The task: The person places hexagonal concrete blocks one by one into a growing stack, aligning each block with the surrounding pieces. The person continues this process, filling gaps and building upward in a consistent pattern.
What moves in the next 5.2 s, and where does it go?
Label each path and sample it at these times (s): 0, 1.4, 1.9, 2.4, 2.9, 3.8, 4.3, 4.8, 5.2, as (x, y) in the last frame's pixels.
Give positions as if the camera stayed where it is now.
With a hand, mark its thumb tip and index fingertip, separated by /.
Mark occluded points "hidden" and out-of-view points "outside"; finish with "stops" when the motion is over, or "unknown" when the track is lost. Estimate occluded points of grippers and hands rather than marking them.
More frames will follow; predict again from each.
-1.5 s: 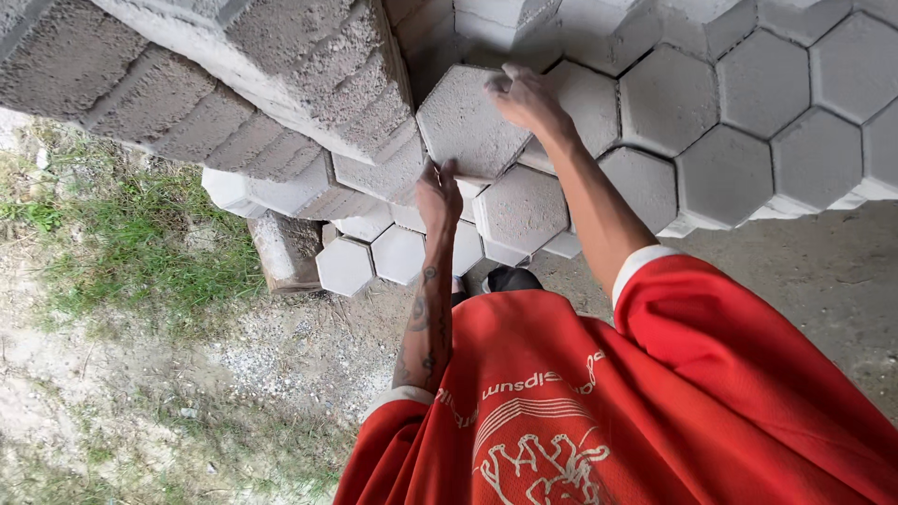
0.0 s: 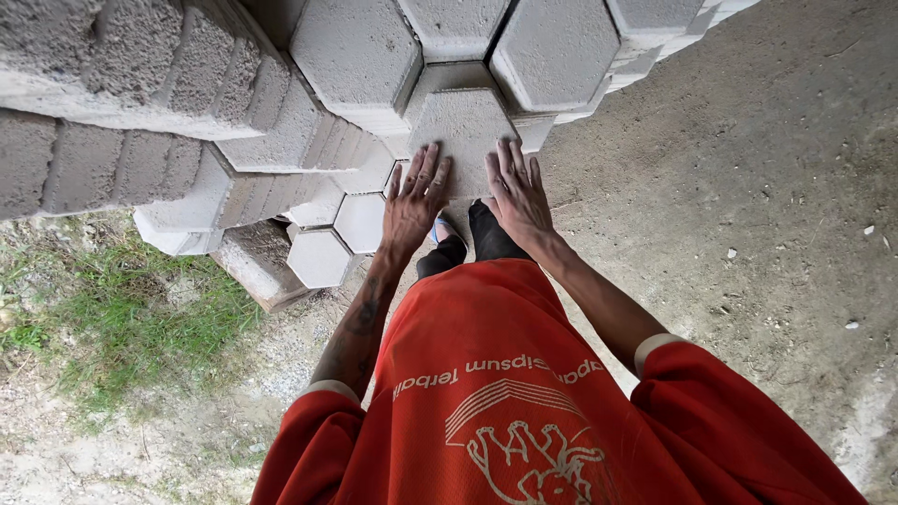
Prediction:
hexagonal concrete block: (463, 140) (402, 143) stops
hexagonal concrete block: hidden outside outside outside outside (201, 173) (388, 244) (394, 176) (393, 176)
left hand: (446, 208)/(449, 165) (64, 163)/outside outside outside outside (119, 276)/(35, 235) (360, 247)/(349, 236) (369, 181)/(356, 173) (380, 206)/(376, 177)
right hand: (486, 202)/(488, 163) (258, 72)/(260, 22) unknown

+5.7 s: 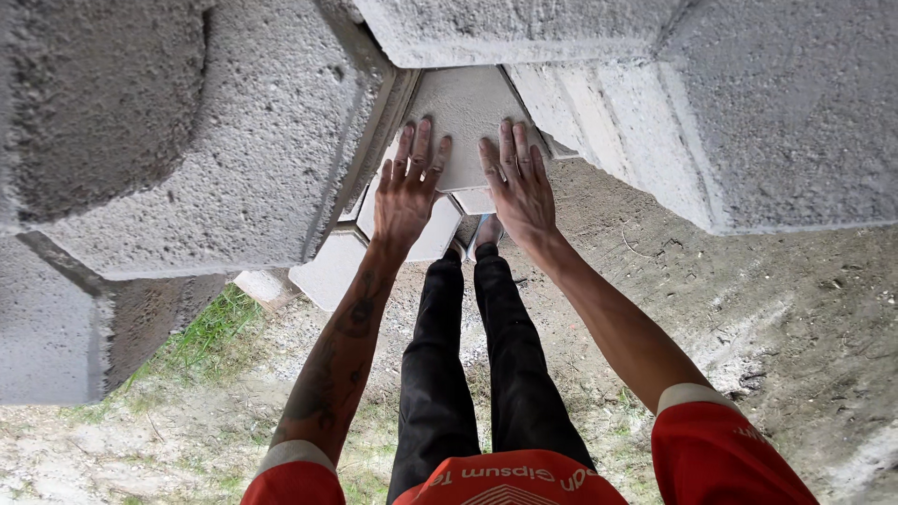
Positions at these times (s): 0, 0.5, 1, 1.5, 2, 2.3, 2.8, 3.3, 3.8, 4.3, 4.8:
hexagonal concrete block: (463, 126) (465, 102) (465, 102) (465, 102) (465, 102) (465, 102) (465, 102) (465, 102) (465, 102) (465, 102) hidden
hexagonal concrete block: hidden hidden hidden hidden hidden hidden hidden (525, 432) (478, 180) (475, 167) (468, 138)
left hand: (450, 185)/(450, 144) (446, 244)/(428, 195) (393, 496)/(396, 447) unknown
right hand: (497, 191)/(480, 148) (489, 232)/(496, 188) outside/(475, 494) unknown

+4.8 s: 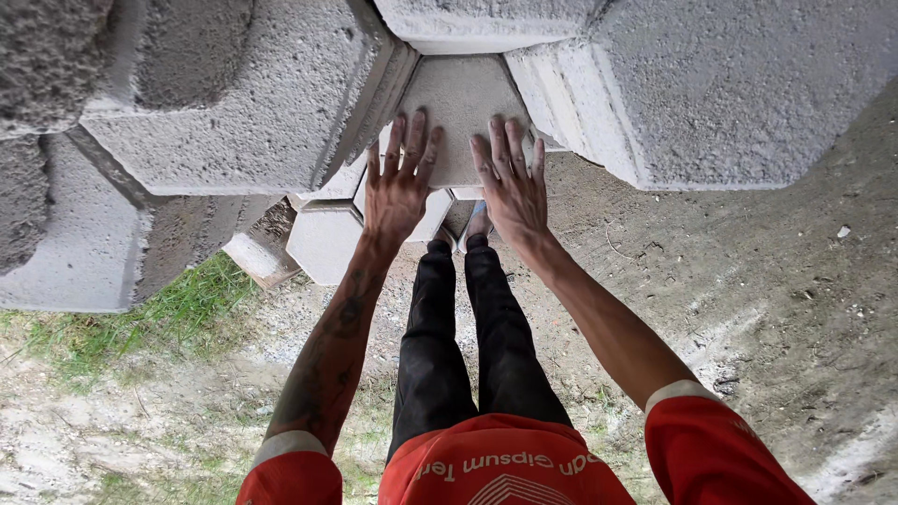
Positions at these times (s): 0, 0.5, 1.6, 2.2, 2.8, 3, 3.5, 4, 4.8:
hexagonal concrete block: (457, 119) (464, 105) (463, 77) stops
hexagonal concrete block: hidden hidden hidden hidden hidden hidden hidden (431, 339) (458, 173)
left hand: (443, 183)/(444, 138) (435, 210)/(438, 145) unknown
right hand: (484, 187)/(471, 143) (480, 207)/(485, 155) unknown

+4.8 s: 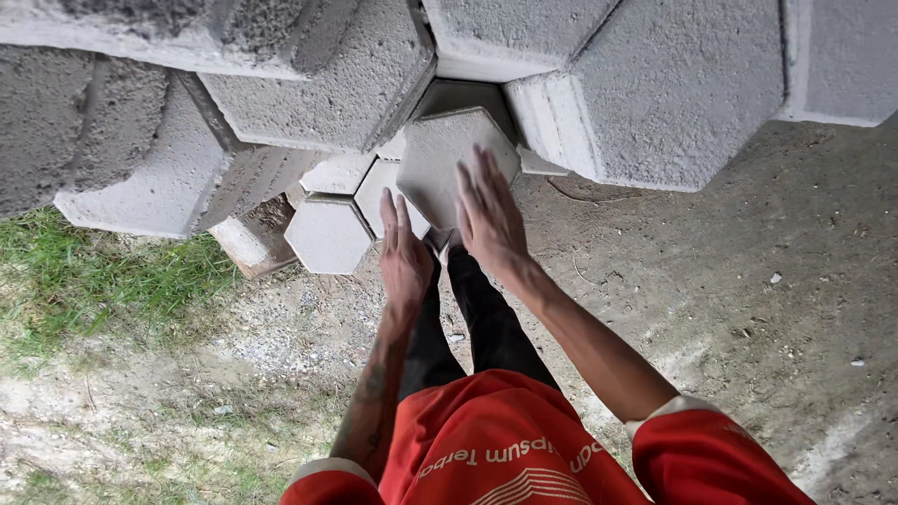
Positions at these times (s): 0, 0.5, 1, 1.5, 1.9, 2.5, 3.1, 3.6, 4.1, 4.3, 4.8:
hexagonal concrete block: (456, 166) (461, 156) (459, 148) (462, 147) (464, 146) (466, 150) (458, 126) (458, 106) stops
left hand: (406, 246)/(401, 200) (448, 212)/(456, 177) (446, 207)/(457, 164) (448, 208)/(444, 169) (443, 214)/(408, 174) (435, 210)/(451, 170) (447, 212)/(446, 161) (452, 300)/(427, 275) (352, 355)/(346, 306) outside/(35, 399) unknown
right hand: (462, 205)/(456, 166) (500, 213)/(519, 193) (472, 217)/(496, 176) (467, 215)/(484, 166) (489, 203)/(513, 178) (488, 215)/(498, 178) (483, 215)/(493, 171) (485, 289)/(490, 259) (355, 390)/(367, 323) (284, 353)/(324, 240) unknown

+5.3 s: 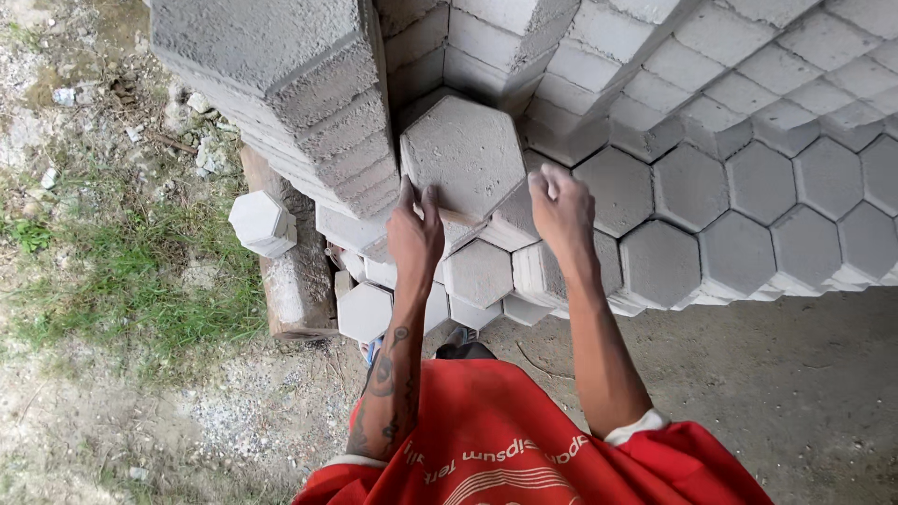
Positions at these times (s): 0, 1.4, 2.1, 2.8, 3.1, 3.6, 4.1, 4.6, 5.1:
hexagonal concrete block: (462, 156) (479, 291) (483, 284) (493, 266) stops
hexagonal concrete block: hidden (452, 178) (452, 178) (452, 178) (452, 178) (454, 144) (457, 150) (459, 158) (496, 267)
left hand: (433, 194)/(409, 183) (457, 301)/(444, 299) (451, 316)/(464, 293) (462, 296)/(474, 274) (461, 268)/(457, 259) (431, 200)/(417, 189) (427, 180)/(403, 170) (426, 188)/(413, 178) (465, 293)/(452, 273)
right hand: (533, 185)/(542, 177) (503, 277)/(508, 271) (476, 324)/(475, 297) (478, 308)/(484, 282) (517, 206)/(524, 206) (498, 167)/(495, 159) (507, 159)/(530, 153) (485, 156)/(505, 135) (530, 271)/(552, 252)

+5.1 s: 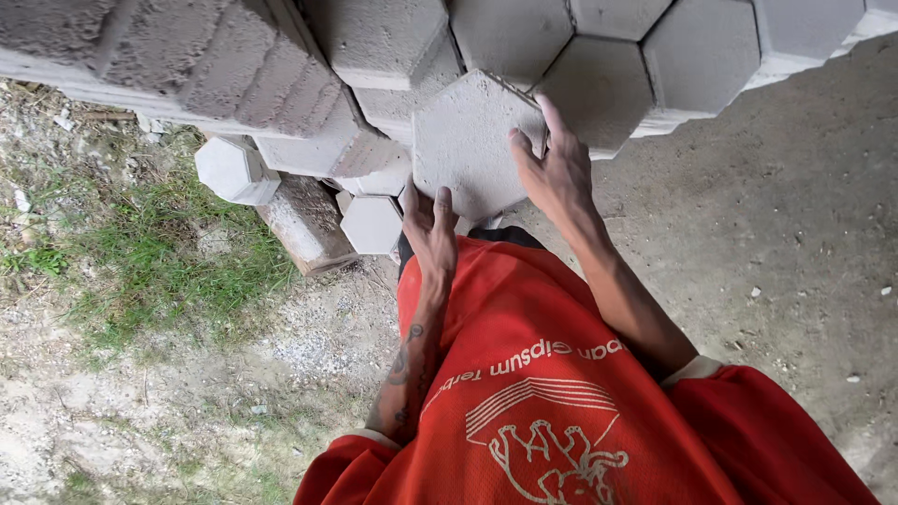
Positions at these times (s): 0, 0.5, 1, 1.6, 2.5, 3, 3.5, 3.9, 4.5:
hexagonal concrete block: (474, 146) (468, 173) (480, 170) (491, 146) (479, 150) stops
hexagonal concrete block: (376, 31) (376, 31) (376, 31) (376, 31) (376, 31) (363, 24) (388, 60) (407, 81) (506, 174)
left hand: (442, 195)/(422, 173) (460, 211)/(441, 206) (462, 239)/(468, 200) (477, 207)/(486, 171) (472, 200)/(469, 165) (368, 156)/(356, 136) (380, 125)/(387, 132) (385, 123)/(390, 148) (473, 167)/(464, 184)
right hand: (517, 138)/(542, 98) (494, 152)/(503, 135) (484, 233)/(484, 193) (510, 198)/(503, 169) (488, 134)/(485, 117) (427, 33)/(441, 27) (451, 15)/outside (435, 25)/(449, 10) (545, 185)/(554, 172)

